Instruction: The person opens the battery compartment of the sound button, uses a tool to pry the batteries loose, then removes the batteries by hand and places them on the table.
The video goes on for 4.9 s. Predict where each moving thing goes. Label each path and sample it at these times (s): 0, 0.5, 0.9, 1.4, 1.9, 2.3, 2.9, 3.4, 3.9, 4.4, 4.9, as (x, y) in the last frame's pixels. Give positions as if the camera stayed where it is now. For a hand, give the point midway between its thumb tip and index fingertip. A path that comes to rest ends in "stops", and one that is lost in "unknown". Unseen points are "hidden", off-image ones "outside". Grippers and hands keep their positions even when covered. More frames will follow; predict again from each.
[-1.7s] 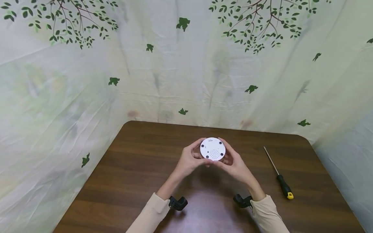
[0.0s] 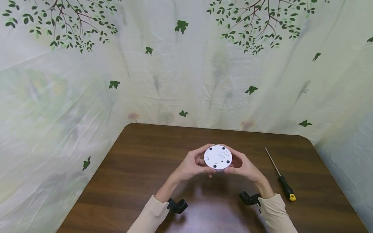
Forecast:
right hand: (215, 157) (215, 156) (213, 156) (214, 160) (214, 162) (213, 164) (213, 164) (209, 163) stops

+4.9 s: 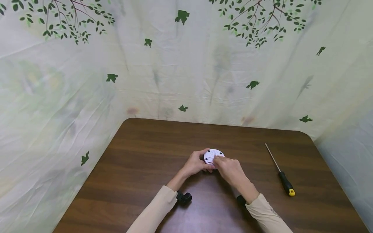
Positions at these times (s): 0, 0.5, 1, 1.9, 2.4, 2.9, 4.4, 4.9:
white battery cover: (213, 161) (213, 161) (214, 162) (231, 152) (257, 142) (259, 143) (261, 146) (261, 146)
black and yellow screwdriver: (281, 173) (281, 173) (281, 173) (281, 173) hidden hidden (283, 173) (288, 155)
right hand: (210, 162) (209, 161) (210, 164) (226, 153) (252, 147) (254, 147) (280, 183) (289, 161)

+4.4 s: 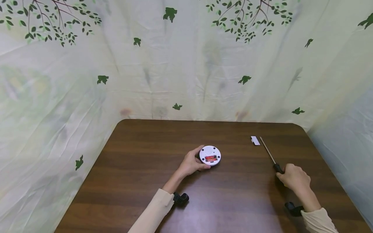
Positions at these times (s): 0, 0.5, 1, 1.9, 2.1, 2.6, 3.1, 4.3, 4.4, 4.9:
black and yellow screwdriver: (276, 165) (281, 147) (254, 149) (243, 145) (244, 144) (250, 148) (252, 155) (250, 152) stops
right hand: (274, 176) (282, 153) (255, 147) (244, 143) (243, 142) (250, 146) (252, 155) (251, 149) stops

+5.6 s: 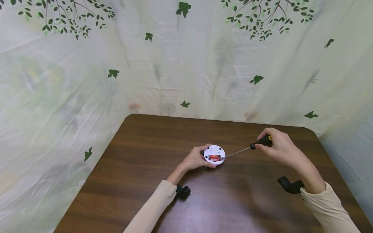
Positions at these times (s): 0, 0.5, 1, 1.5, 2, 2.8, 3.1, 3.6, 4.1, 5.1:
black and yellow screwdriver: (252, 147) (257, 147) (261, 157) (262, 162) (264, 162) (266, 172) (281, 161) (295, 160) (288, 163) (281, 172)
right hand: (252, 144) (256, 144) (260, 155) (259, 163) (263, 162) (263, 175) (278, 165) (293, 164) (285, 166) (277, 176)

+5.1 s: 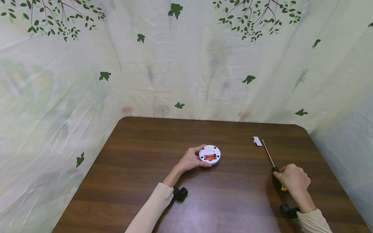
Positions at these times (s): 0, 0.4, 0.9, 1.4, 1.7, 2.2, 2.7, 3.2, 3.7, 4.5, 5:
red battery: (210, 156) (210, 156) (210, 156) (210, 157) (210, 158) (214, 157) (215, 153) (243, 140) (285, 139) (285, 148) (284, 147)
right hand: (271, 174) (270, 169) (221, 155) (209, 157) (209, 157) (213, 158) (213, 154) (241, 143) (281, 140) (283, 151) (280, 150)

